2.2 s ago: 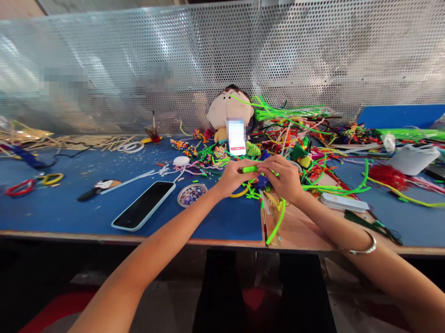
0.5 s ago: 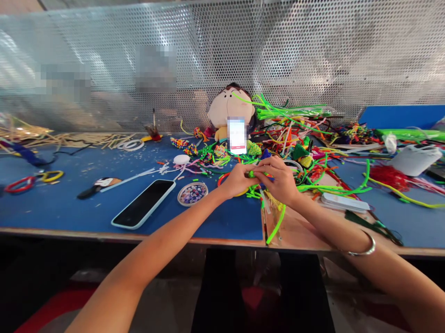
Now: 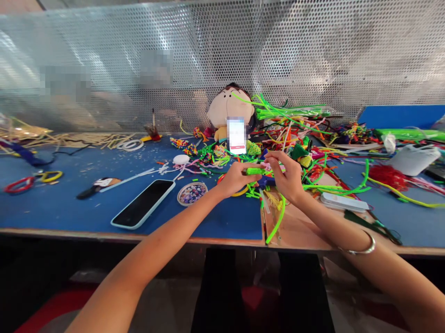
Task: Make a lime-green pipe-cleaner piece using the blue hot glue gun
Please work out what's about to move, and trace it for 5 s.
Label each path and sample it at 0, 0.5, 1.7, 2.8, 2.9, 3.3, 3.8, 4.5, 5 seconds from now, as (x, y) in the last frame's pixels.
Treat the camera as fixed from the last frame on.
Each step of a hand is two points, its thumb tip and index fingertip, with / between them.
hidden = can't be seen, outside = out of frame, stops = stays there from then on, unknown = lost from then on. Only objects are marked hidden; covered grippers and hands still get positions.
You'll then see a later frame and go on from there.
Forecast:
lime-green pipe-cleaner piece: (254, 171) (253, 168) (248, 165) (245, 163) (245, 163) (247, 165) (254, 169) (254, 176) (255, 176)
left hand: (267, 177)/(268, 168) (262, 172)/(264, 164) (256, 167)/(258, 160) (254, 163)/(255, 156) (254, 163)/(255, 157) (255, 163)/(259, 157) (261, 168)/(270, 152) (262, 179)/(272, 155) (263, 181)/(271, 154)
right hand: (271, 158)/(263, 159) (273, 157)/(270, 160) (272, 166)/(269, 168) (273, 166)/(266, 158) (274, 167)/(264, 159) (253, 171)/(248, 161) (251, 177)/(248, 160) (252, 186)/(242, 169) (253, 186)/(246, 177)

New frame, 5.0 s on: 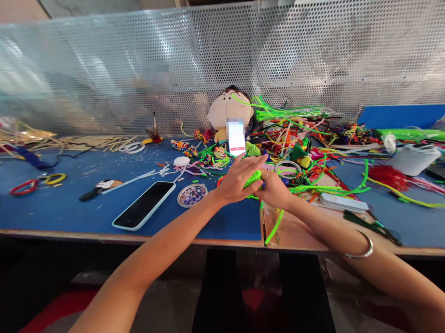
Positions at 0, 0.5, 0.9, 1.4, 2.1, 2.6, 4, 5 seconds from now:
left hand: (262, 182)/(270, 155) (262, 184)/(270, 156) (262, 181)/(267, 153) (259, 177)/(269, 158) (261, 180)/(269, 156) (260, 179)/(264, 149) (258, 175)/(268, 153) (256, 168)/(270, 157)

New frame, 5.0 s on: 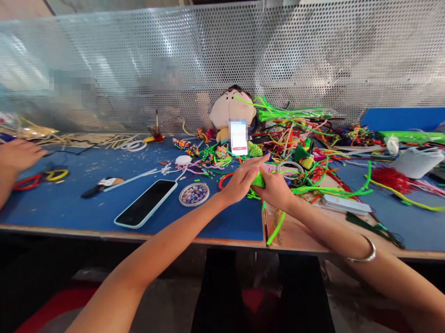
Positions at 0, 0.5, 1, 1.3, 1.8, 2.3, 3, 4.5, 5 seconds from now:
lime-green pipe-cleaner piece: (258, 179) (256, 177) (263, 163) (265, 163) (260, 163) (261, 166) (262, 161) (258, 156) (257, 158)
left hand: (258, 168)/(272, 157) (261, 164)/(262, 165) (253, 160)/(254, 157) (260, 166)/(262, 159) (259, 167)/(262, 157) (260, 169)/(262, 163) (257, 169)/(262, 158) (252, 164)/(249, 159) (248, 160)/(251, 148)
right hand: (253, 183)/(252, 171) (243, 183)/(254, 169) (255, 171)/(256, 153) (257, 172)/(258, 148) (258, 168)/(253, 160) (259, 165)/(253, 159) (261, 170)/(263, 152) (261, 167)/(262, 156) (255, 173)/(262, 150)

